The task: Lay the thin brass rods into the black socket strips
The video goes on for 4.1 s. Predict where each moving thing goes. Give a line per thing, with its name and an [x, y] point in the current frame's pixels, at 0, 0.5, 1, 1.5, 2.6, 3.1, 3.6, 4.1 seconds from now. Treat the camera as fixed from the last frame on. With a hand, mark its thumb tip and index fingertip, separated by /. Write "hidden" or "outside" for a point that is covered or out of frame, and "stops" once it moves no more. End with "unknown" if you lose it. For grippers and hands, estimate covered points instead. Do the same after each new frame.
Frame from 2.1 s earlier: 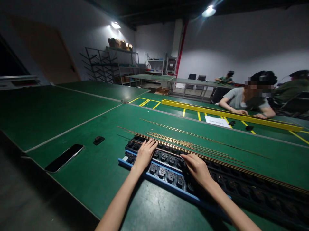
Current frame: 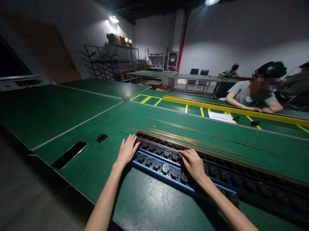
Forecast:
left hand: [139, 144]/[137, 137] [138, 143]/[131, 132] [137, 143]/[132, 132] [136, 144]/[135, 136] [142, 147]/[143, 138] [143, 147]/[143, 138] [146, 149]/[147, 140] [148, 149]/[148, 140]

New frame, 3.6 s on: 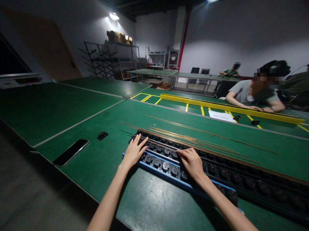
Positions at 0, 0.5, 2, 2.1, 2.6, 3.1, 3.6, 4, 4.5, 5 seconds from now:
thin brass rod: [157, 144] [158, 143] [162, 144] [162, 144] [163, 144] [163, 144] stops
left hand: [146, 147]/[148, 138] [148, 147]/[149, 137] [159, 154]/[160, 142] stops
right hand: [181, 155]/[177, 152] [181, 154]/[177, 152] [182, 153]/[178, 152] [182, 153]/[178, 151] [194, 155]/[190, 153] [195, 157]/[192, 156] [200, 159]/[196, 157] [200, 160]/[196, 158] [200, 162]/[196, 158] [183, 160]/[183, 148]

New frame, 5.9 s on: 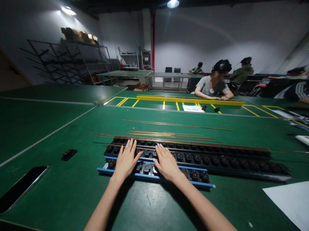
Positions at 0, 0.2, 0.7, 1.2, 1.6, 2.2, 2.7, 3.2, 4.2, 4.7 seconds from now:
left hand: [142, 153]/[137, 140] [152, 157]/[150, 143] [146, 156]/[149, 144] [147, 155]/[150, 144] [147, 155]/[150, 144] [151, 155]/[152, 145] [152, 155]/[153, 145] stops
right hand: [155, 159]/[155, 147] [155, 159]/[155, 147] [158, 159]/[156, 147] [157, 159]/[155, 147] [155, 159]/[154, 146] [154, 159]/[153, 147] [153, 158]/[153, 147] [182, 131]/[180, 131] [186, 135]/[187, 133] [188, 135]/[186, 133]

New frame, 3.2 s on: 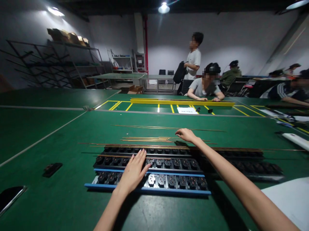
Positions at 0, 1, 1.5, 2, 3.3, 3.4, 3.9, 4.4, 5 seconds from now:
thin brass rod: hidden [180, 138] [181, 138] [179, 136] [179, 135] [179, 135] [163, 138] [154, 148] [141, 158]
left hand: [150, 165]/[148, 152] [149, 165]/[148, 151] [149, 165]/[148, 152] [149, 165]/[148, 151] [150, 165]/[148, 152] [150, 165]/[148, 152] [148, 164]/[146, 150] [148, 150]/[155, 140] [128, 161]/[138, 153]
right hand: [178, 136]/[176, 136] [182, 139]/[182, 136] [184, 139]/[182, 137] [182, 139]/[182, 136] [184, 136]/[180, 134] [184, 136]/[179, 134] [176, 143]/[169, 139] [171, 152]/[162, 148] [165, 160]/[159, 157]

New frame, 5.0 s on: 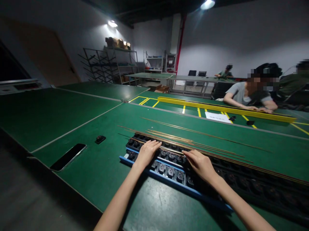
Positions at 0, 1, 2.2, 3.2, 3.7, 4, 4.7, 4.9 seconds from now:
thin brass rod: [165, 149] [152, 145] [156, 146] [155, 146] [156, 146] [156, 147] [158, 148] [158, 148]
left hand: [154, 148]/[163, 144] [128, 150]/[128, 141] [139, 151]/[141, 141] unknown
right hand: [188, 157]/[182, 152] [173, 155]/[169, 151] [175, 156]/[171, 153] [177, 157]/[174, 155] [177, 157]/[174, 155] [179, 157]/[176, 155] [188, 162]/[186, 159] [188, 160]/[186, 159]

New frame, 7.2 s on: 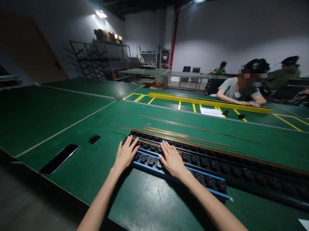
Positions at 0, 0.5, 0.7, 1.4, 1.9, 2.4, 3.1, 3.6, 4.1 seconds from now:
left hand: [138, 147]/[138, 137] [154, 151]/[152, 138] [157, 152]/[157, 140] [156, 152]/[159, 142] [156, 152]/[160, 142] [158, 152]/[162, 142] stops
right hand: [160, 156]/[161, 144] [161, 156]/[161, 144] [161, 156]/[161, 144] [162, 155]/[162, 144] [162, 156]/[162, 144] [162, 157]/[161, 144] [161, 156]/[162, 144] [176, 141]/[173, 140] [197, 137]/[198, 135]

